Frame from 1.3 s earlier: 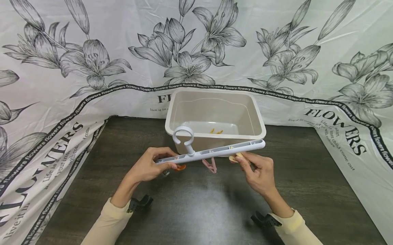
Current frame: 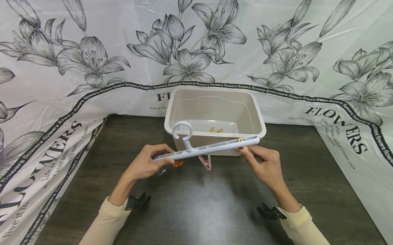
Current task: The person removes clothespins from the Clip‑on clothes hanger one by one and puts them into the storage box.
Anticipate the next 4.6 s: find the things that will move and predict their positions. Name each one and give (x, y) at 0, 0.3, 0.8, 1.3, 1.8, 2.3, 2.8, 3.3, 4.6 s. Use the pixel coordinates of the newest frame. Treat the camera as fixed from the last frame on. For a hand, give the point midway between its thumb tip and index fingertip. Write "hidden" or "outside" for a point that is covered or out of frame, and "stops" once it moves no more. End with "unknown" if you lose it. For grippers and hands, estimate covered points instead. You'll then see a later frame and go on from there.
pale yellow clothespin: (241, 148) (241, 148) (247, 148) (263, 138) (263, 124) (259, 111) (251, 104) hidden hidden
right hand: (241, 152) (239, 151) (246, 152) (261, 143) (261, 128) (257, 115) (249, 108) (244, 105) (259, 129)

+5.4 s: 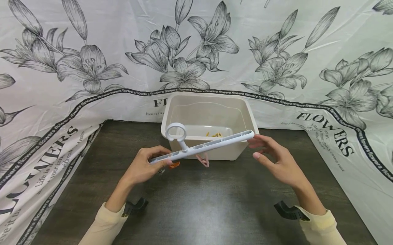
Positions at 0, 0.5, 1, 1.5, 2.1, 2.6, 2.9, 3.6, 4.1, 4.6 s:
pink clothespin: (203, 160) (204, 159) (207, 161) (209, 160) (210, 160) (214, 159) (214, 158) (214, 158) (215, 158) (222, 156)
right hand: (253, 146) (234, 155) (221, 159) (209, 161) (208, 160) (212, 159) (213, 158) (213, 158) (214, 158) (221, 155)

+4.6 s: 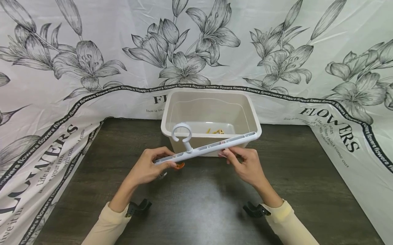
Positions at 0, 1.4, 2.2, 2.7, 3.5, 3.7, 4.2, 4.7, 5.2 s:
pink clothespin: (223, 154) (225, 154) (226, 160) (227, 161) (236, 155) (242, 149) (251, 142) (257, 132) (255, 121)
right hand: (222, 153) (222, 155) (224, 160) (224, 160) (234, 155) (241, 150) (250, 143) (254, 135) (253, 122)

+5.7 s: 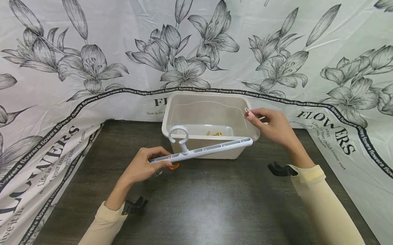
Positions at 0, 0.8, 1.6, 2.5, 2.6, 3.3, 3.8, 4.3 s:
pale blue clip-on clothes hanger: (185, 154) (185, 154) (186, 154) (194, 155) (194, 155) (207, 159) (214, 162) (219, 164)
pink clothespin: (249, 114) (241, 109) hidden hidden hidden hidden hidden hidden
left hand: (169, 162) (169, 162) (170, 162) (176, 161) (177, 161) (188, 164) (196, 166) (199, 168)
right hand: (246, 116) (239, 110) (243, 115) (247, 133) (245, 136) (230, 154) (222, 163) (222, 166)

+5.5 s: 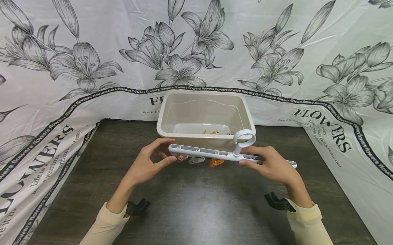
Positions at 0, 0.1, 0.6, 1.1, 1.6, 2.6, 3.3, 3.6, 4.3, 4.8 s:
pale blue clip-on clothes hanger: (236, 157) (237, 156) (239, 156) (239, 156) (239, 158) (238, 158) (240, 156) (241, 156) (244, 155) (245, 156)
pink clothespin: (182, 157) (183, 156) (183, 154) (181, 155) (178, 156) (175, 154) (175, 152) (174, 151) (165, 145) (163, 134)
left hand: (172, 150) (174, 151) (182, 155) (180, 156) (178, 158) (176, 155) (177, 153) (177, 153) (168, 148) (166, 138)
right hand: (240, 161) (241, 161) (243, 161) (243, 161) (243, 163) (241, 163) (244, 161) (245, 162) (248, 161) (249, 161)

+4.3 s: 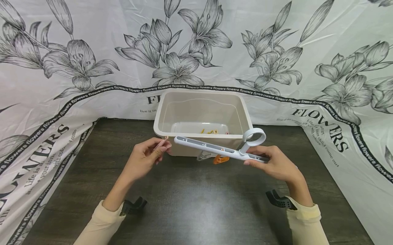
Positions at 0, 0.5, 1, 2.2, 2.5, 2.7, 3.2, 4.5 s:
pink clothespin: (162, 145) (159, 134) (161, 123) (175, 110) (175, 112) hidden hidden hidden
left hand: (165, 148) (163, 138) (164, 126) (177, 113) (178, 111) (178, 111) (174, 110) (170, 133)

